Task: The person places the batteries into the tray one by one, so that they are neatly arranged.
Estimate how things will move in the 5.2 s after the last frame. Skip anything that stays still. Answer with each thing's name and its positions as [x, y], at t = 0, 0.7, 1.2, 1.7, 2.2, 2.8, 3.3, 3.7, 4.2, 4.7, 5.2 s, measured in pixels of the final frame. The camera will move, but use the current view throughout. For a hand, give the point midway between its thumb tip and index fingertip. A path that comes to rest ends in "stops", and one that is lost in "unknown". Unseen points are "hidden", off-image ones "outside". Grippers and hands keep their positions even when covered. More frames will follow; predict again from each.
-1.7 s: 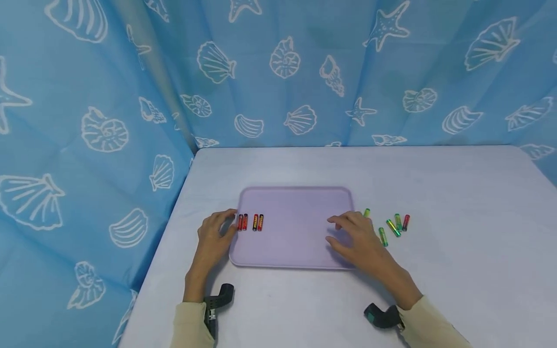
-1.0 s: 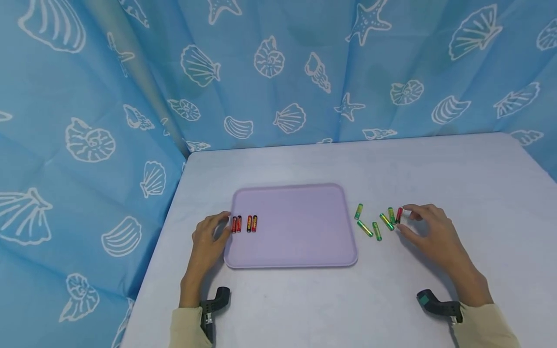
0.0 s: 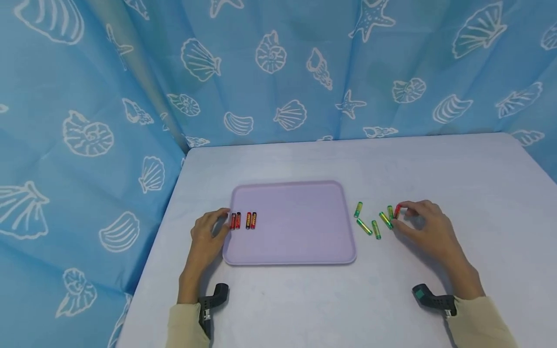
red battery: [397, 211] [330, 223] [301, 223] [269, 222] [263, 218] stops
right hand: [395, 213] [332, 224] [303, 225] [272, 223] [266, 220] [265, 219] [264, 219] [266, 218] [295, 221] [345, 224] [369, 227]

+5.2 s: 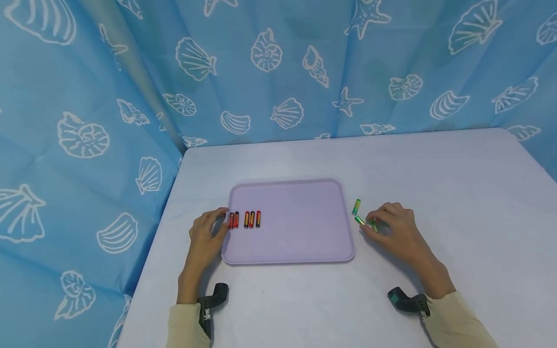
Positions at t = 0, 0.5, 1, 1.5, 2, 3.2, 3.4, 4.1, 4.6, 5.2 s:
green battery: [362, 222] [360, 223] [361, 225] [363, 223] [342, 221] [305, 222] [297, 220] [276, 220] [265, 222] [264, 221]
right hand: [366, 225] [364, 224] [364, 223] [365, 223] [344, 222] [306, 222] [300, 220] [279, 221] [269, 221] [268, 220]

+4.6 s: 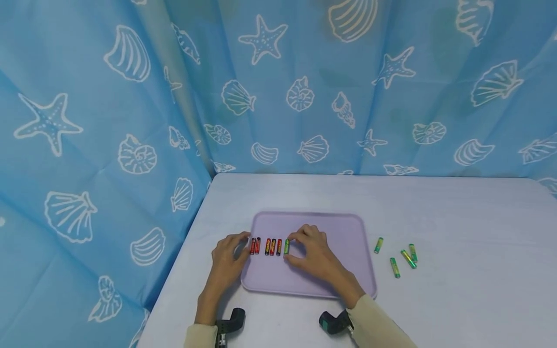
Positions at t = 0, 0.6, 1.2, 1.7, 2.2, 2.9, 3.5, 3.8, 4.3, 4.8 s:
green battery: [379, 246] [379, 246] [379, 246] [379, 246] [380, 244] [370, 245] [334, 249] [315, 250] [296, 249] [293, 247]
right hand: [291, 246] [289, 246] [318, 243] [371, 241] [383, 242] [373, 246] [338, 249] [319, 250] [301, 249] [298, 247]

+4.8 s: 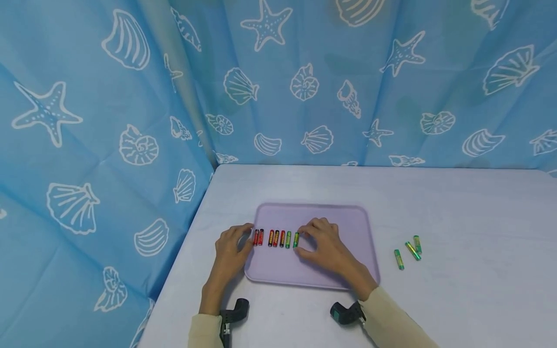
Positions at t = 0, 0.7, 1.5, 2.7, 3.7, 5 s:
green battery: [399, 259] [399, 259] [399, 259] [399, 259] [402, 259] [336, 246]
right hand: [301, 239] [300, 239] [342, 245] [401, 256] [401, 257] [336, 247]

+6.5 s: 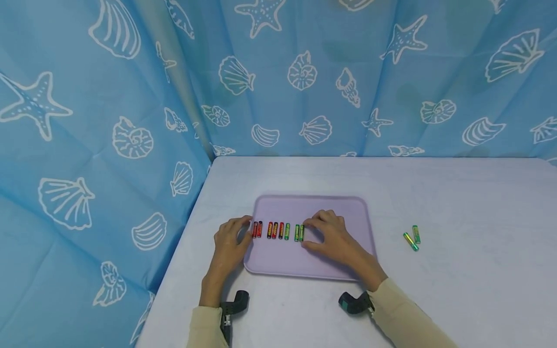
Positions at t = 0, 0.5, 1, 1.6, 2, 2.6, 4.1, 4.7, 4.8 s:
green battery: [302, 233] [326, 232] stops
green battery: [411, 242] [411, 242] [411, 242] [411, 242] [411, 242] [414, 242] [395, 240] [373, 237] [371, 237]
right hand: [307, 232] [334, 237] [372, 240] [404, 240] [411, 239] [411, 242] [396, 240] [373, 238] [372, 237]

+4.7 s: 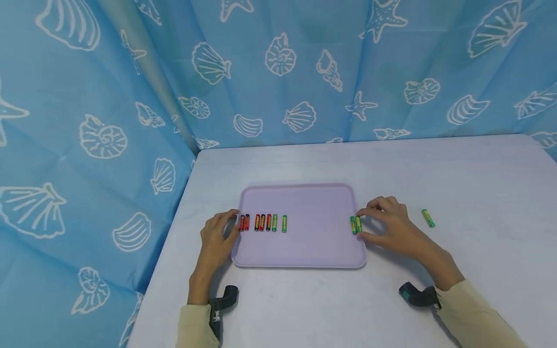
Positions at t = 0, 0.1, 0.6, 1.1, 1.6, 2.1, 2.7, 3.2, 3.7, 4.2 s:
green battery: [353, 225] [353, 225] [339, 224] [330, 225] [317, 227] [309, 226] [302, 227] [291, 228] [273, 226] [272, 226]
green battery: [359, 224] [357, 224] [350, 225] [340, 225] [332, 225] [323, 226] [316, 225] [307, 225] [297, 224] [292, 224]
right hand: [359, 225] [358, 224] [350, 224] [341, 224] [332, 224] [324, 225] [317, 224] [308, 224] [299, 224] [293, 223]

